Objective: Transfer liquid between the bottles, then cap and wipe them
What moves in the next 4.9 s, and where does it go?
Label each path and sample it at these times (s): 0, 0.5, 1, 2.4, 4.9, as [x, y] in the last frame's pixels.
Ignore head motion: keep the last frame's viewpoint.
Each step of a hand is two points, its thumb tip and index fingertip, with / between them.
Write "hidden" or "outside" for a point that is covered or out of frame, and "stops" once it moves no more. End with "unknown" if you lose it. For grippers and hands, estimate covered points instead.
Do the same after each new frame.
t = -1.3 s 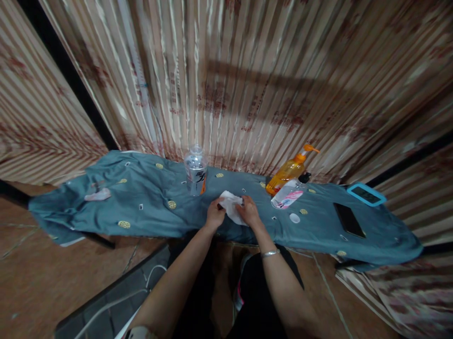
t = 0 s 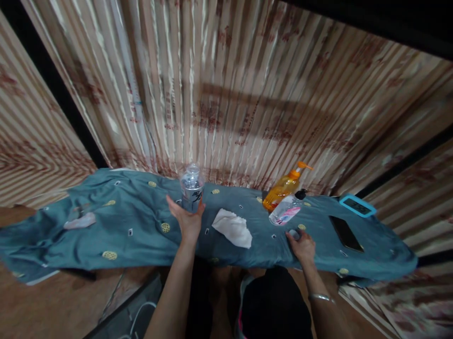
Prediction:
white tissue: [233, 228] [233, 228] [233, 228] [233, 228] [261, 201]
clear drink bottle with orange and white label: [191, 190] [201, 188] [218, 200] [218, 203] [246, 222]
white bottle cap: [294, 234] [272, 222] [249, 193] [249, 197] [251, 187]
left hand: [204, 205]/[169, 195] [207, 200]/[189, 187] [215, 209]/[211, 190] [213, 212]/[216, 192] [254, 233]/[245, 208]
right hand: [287, 233]/[298, 232] [266, 223]/[273, 217] [242, 201]/[250, 188] [247, 202]/[246, 197] [260, 189]/[247, 194]

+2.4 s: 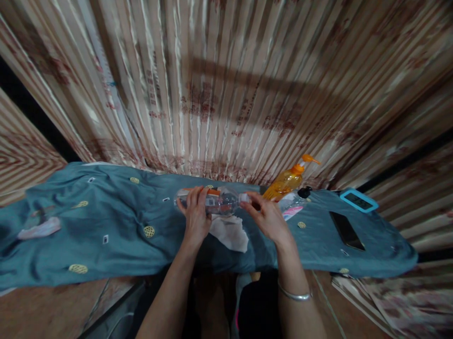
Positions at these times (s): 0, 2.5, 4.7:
white tissue: [230, 233] [259, 202] [237, 207]
clear drink bottle with orange and white label: [211, 202] [242, 223] hidden
white bottle cap: [245, 199] [248, 185] hidden
left hand: [205, 213]/[207, 189] [251, 240]/[240, 209] unknown
right hand: [242, 203]/[242, 196] [258, 187]/[243, 192] [238, 206]/[251, 187]

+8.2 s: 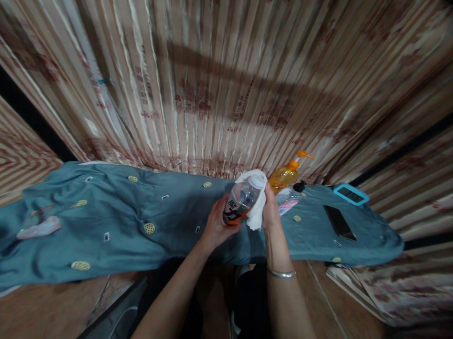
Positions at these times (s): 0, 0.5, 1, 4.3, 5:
white tissue: [256, 205] hidden hidden [236, 220] [215, 225]
clear drink bottle with orange and white label: [239, 203] [251, 234] [230, 196] [214, 201] [191, 190]
white bottle cap: [257, 180] [249, 177] [242, 174] [198, 161] [186, 157]
left hand: [240, 226]/[231, 197] [258, 245]/[253, 222] [234, 221]/[225, 195] [218, 205]/[212, 196] unknown

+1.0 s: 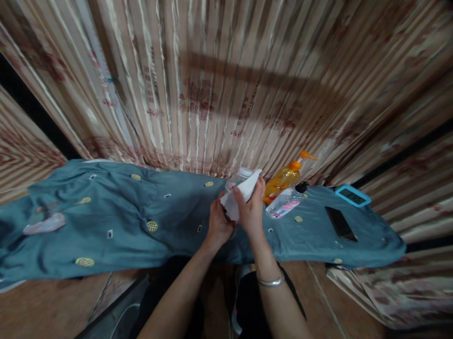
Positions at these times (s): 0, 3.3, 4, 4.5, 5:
white tissue: hidden [238, 219] [218, 224] [224, 224] [227, 224]
clear drink bottle with orange and white label: [233, 195] [217, 200] [194, 189] [180, 182] [179, 184]
white bottle cap: [245, 173] [201, 160] [189, 156] [182, 152] [184, 157]
left hand: [237, 220]/[227, 195] [222, 204]/[215, 195] unknown

